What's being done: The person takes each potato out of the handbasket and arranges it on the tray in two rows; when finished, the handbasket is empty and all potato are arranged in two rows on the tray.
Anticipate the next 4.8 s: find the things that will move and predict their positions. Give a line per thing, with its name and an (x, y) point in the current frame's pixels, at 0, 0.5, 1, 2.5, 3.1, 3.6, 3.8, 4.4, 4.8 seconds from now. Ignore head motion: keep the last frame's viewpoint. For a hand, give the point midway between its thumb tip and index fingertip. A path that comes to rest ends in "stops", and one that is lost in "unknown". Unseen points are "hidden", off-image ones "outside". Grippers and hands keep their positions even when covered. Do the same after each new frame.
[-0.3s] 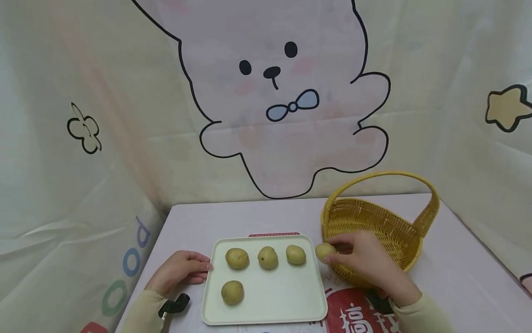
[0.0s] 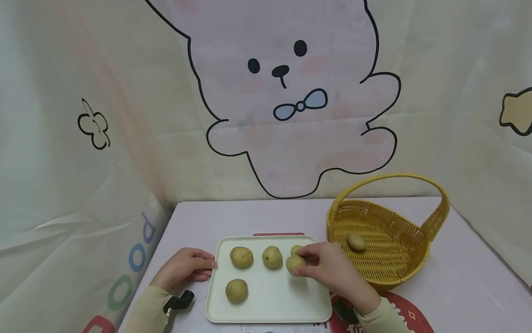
small yellow potato: (296, 265) (274, 280) (271, 286) stops
right hand: (297, 267) (274, 283) (271, 288) (298, 270) (358, 240) (362, 235) (362, 236) (360, 242) (359, 242)

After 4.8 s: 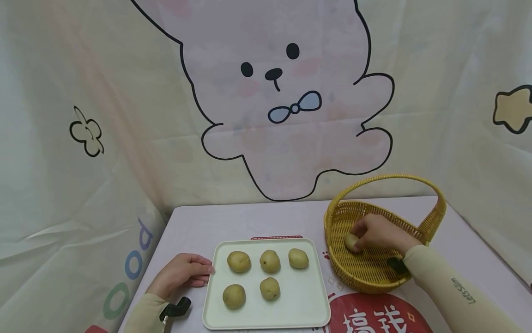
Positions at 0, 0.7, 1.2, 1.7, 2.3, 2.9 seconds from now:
small yellow potato: (353, 242) (349, 237) (345, 252) (317, 276) (303, 289) (301, 290)
right hand: (357, 244) (352, 240) (348, 255) (319, 281) (306, 294) (305, 295)

